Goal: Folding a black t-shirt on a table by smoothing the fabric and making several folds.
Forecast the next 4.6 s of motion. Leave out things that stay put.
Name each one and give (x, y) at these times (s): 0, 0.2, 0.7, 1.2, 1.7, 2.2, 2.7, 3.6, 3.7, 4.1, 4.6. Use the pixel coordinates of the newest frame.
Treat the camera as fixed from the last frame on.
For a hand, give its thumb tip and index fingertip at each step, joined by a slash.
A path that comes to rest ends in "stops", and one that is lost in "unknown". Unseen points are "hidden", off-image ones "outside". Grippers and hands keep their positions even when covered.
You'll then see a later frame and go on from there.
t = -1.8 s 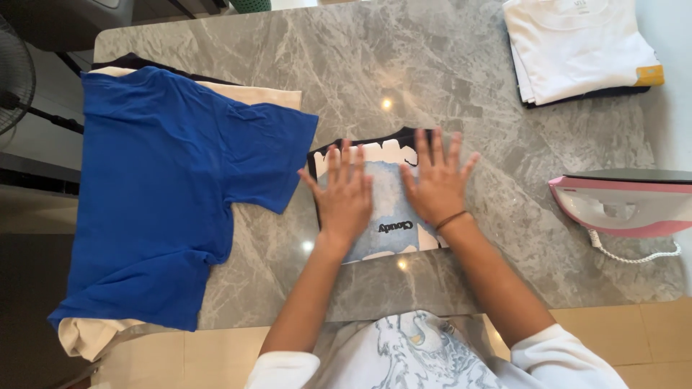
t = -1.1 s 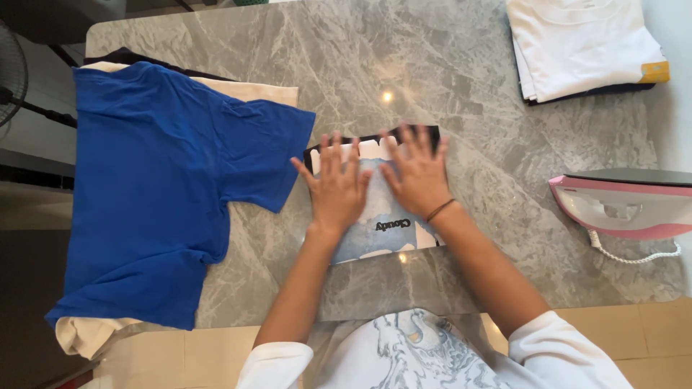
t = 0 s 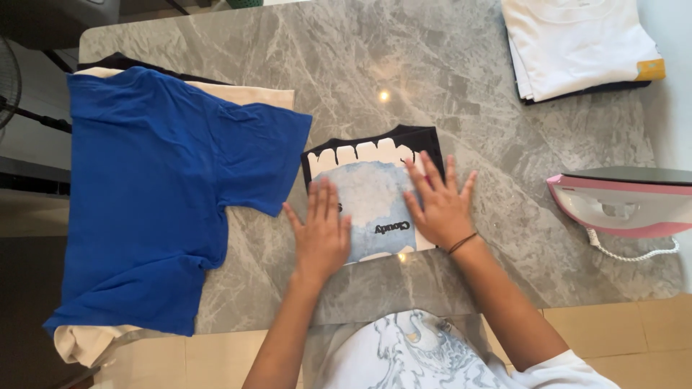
black printed t-shirt: (374, 194) (374, 194) (374, 194) (374, 194) (374, 194) (374, 194) (374, 194) (374, 194) (374, 194) (391, 188) (366, 207)
left hand: (350, 216)/(334, 185) (342, 217)/(327, 187) (351, 230)/(338, 198) (378, 232)/(373, 200) (372, 225)/(367, 197) (338, 232)/(335, 202) (347, 219)/(349, 189) (323, 191)/(298, 173) (325, 199)/(304, 191) (346, 201)/(331, 175) (295, 186)/(297, 171)
right hand: (405, 194)/(406, 162) (410, 194)/(422, 160) (409, 207)/(413, 172) (380, 220)/(376, 188) (385, 217)/(389, 184) (420, 207)/(431, 173) (399, 200)/(397, 170) (415, 164)/(428, 129) (420, 167)/(437, 137) (336, 185)/(350, 178) (356, 174)/(357, 185)

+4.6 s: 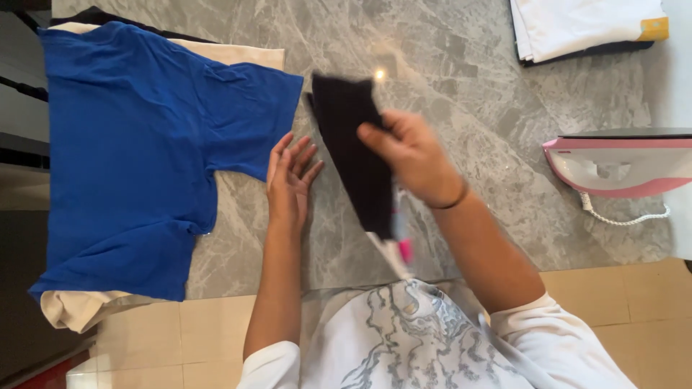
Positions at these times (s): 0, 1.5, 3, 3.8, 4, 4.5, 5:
black printed t-shirt: (361, 162) (371, 133) stops
left hand: (288, 150)/(290, 136) (384, 183)/(370, 148) (349, 158)/(331, 122) (384, 175)/(371, 138) (350, 174)/(329, 138) (358, 182)/(344, 146) (340, 135)/(331, 102)
right hand: (351, 128)/(352, 141) (380, 190)/(371, 151) (419, 126)/(414, 94) (370, 160)/(378, 114) (401, 147)/(408, 108) (382, 166)/(392, 123) (397, 119)/(400, 80)

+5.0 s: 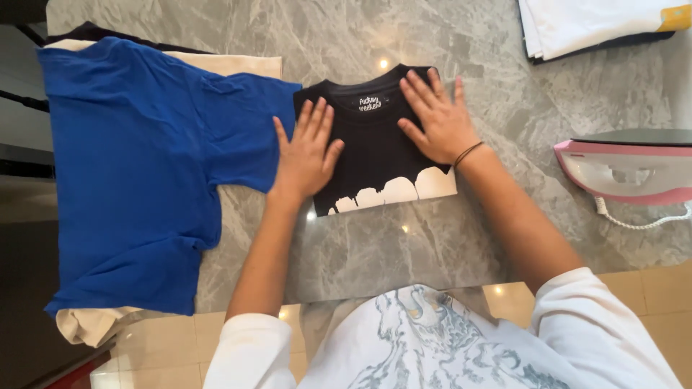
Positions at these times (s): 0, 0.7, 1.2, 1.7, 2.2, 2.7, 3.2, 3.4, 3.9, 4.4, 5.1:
black printed t-shirt: (374, 142) (374, 142) (374, 142) (374, 142) (374, 142) (374, 142) (374, 142) (374, 142) (380, 153) (391, 168) outside
left hand: (341, 142)/(331, 108) (330, 162)/(312, 128) (345, 194)/(326, 155) (362, 152)/(345, 115) (339, 124)/(315, 86) (333, 191)/(308, 154) (330, 181)/(308, 153) (329, 172)/(312, 163) (328, 160)/(326, 168) (320, 163)/(324, 174) outside
right hand: (400, 122)/(402, 81) (416, 135)/(419, 91) (407, 175)/(409, 132) (401, 130)/(401, 92) (406, 101)/(419, 68) (417, 167)/(425, 123) (421, 158)/(439, 115) (436, 143)/(457, 122) (431, 147)/(438, 146) (451, 148)/(446, 149) outside

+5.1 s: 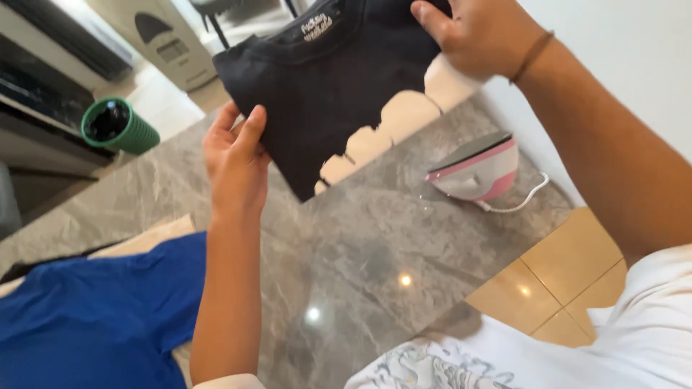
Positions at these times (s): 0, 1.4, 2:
black printed t-shirt: (346, 86) (374, 65) (374, 65)
left hand: (260, 109)/(256, 96) (349, 92)/(326, 85) (381, 106)/(363, 83)
right hand: (417, 8)/(444, 21) (407, 43)/(410, 14) (413, 64)/(409, 47)

